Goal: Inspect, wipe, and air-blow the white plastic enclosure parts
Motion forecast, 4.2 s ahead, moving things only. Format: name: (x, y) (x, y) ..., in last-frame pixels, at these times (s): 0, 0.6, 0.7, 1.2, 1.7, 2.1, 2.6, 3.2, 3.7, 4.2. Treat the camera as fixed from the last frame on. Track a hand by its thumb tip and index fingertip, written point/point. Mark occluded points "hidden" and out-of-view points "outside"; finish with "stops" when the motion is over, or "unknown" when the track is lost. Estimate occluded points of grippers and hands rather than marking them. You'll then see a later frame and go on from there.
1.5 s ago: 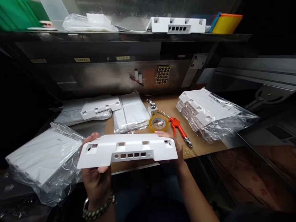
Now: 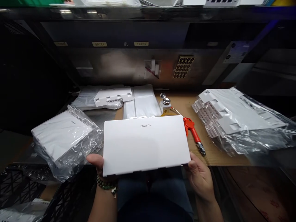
white plastic enclosure cover: (146, 146) (142, 148) (142, 146) (145, 144) (155, 144) (142, 145) (126, 138) (124, 135) (125, 129) (126, 130)
small white wipe: (172, 122) (172, 122) (172, 122) (172, 122) (172, 122) (171, 123) (170, 123) (167, 100) (165, 100) (104, 171)
right hand: (188, 161)/(179, 149) (187, 163)/(181, 150) (187, 161)/(180, 149) (185, 145)/(183, 133) (184, 146)/(183, 140) (182, 159)/(174, 156) (170, 121)/(169, 121) (168, 98)/(167, 100) (168, 98)/(167, 100) (116, 167)/(114, 166)

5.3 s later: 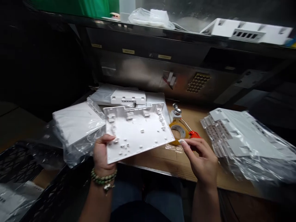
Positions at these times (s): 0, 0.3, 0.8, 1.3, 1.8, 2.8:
white plastic enclosure cover: (135, 135) (134, 136) (133, 138) (134, 151) (140, 156) (140, 157)
small white wipe: (181, 141) (179, 142) (175, 146) (182, 123) (186, 125) (177, 132)
right hand: (182, 144)/(182, 142) (182, 145)/(179, 143) (181, 147)/(178, 145) (188, 125)/(186, 122) (192, 127)/(189, 125) (181, 133)/(179, 132)

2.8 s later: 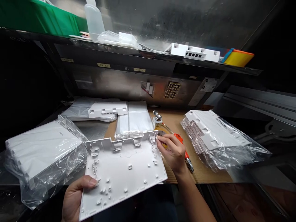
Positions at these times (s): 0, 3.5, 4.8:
white plastic enclosure cover: (123, 173) outside outside
red air blow gun: (179, 139) outside outside
left hand: (95, 185)/(105, 155) outside outside
right hand: (159, 140)/(157, 138) outside outside

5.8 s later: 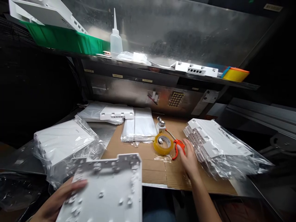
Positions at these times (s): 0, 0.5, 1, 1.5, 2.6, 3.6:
white plastic enclosure cover: (104, 192) (172, 163) (186, 162) (179, 157) (178, 158) (165, 145)
left hand: (87, 181)/(89, 173) (146, 137)/(144, 137) (144, 130)/(143, 126) (144, 129)/(143, 127) (146, 128)/(145, 126) (144, 116)/(148, 108)
right hand: (176, 144)/(179, 139) (195, 163)/(185, 159) (211, 168)/(201, 163) (201, 163)/(194, 161) (197, 163)/(192, 161) (173, 154)/(171, 153)

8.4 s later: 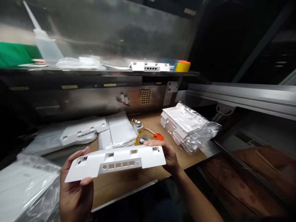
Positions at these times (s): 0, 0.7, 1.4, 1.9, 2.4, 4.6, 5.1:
white plastic enclosure cover: (116, 162) (127, 168) (131, 167) (108, 180) (106, 175) (107, 173) (114, 172)
small white wipe: hidden (138, 142) (138, 142) (141, 141) (126, 158) (90, 210) (151, 155)
left hand: (92, 173)/(82, 152) (110, 189)/(80, 167) (56, 201)/(77, 164) (78, 191)/(80, 180) (79, 193)/(78, 180) (97, 183)/(104, 166) (73, 183)/(90, 170)
right hand: (154, 153)/(150, 147) (155, 160)/(152, 150) (157, 163)/(156, 154) (142, 141)/(142, 141) (132, 164)/(127, 154) (97, 215)/(91, 216) (152, 156)/(154, 155)

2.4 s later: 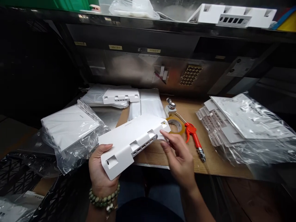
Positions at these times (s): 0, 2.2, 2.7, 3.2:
white plastic enclosure cover: (134, 142) (137, 140) (141, 142) (144, 144)
small white wipe: (160, 135) (123, 168) (193, 145) (184, 138)
left hand: (113, 146)/(113, 135) (128, 146)/(134, 133) (109, 136)/(123, 131) (89, 141)/(121, 124)
right hand: (165, 144)/(162, 132) (127, 173)/(123, 172) (191, 146)/(192, 146) (186, 137)/(180, 135)

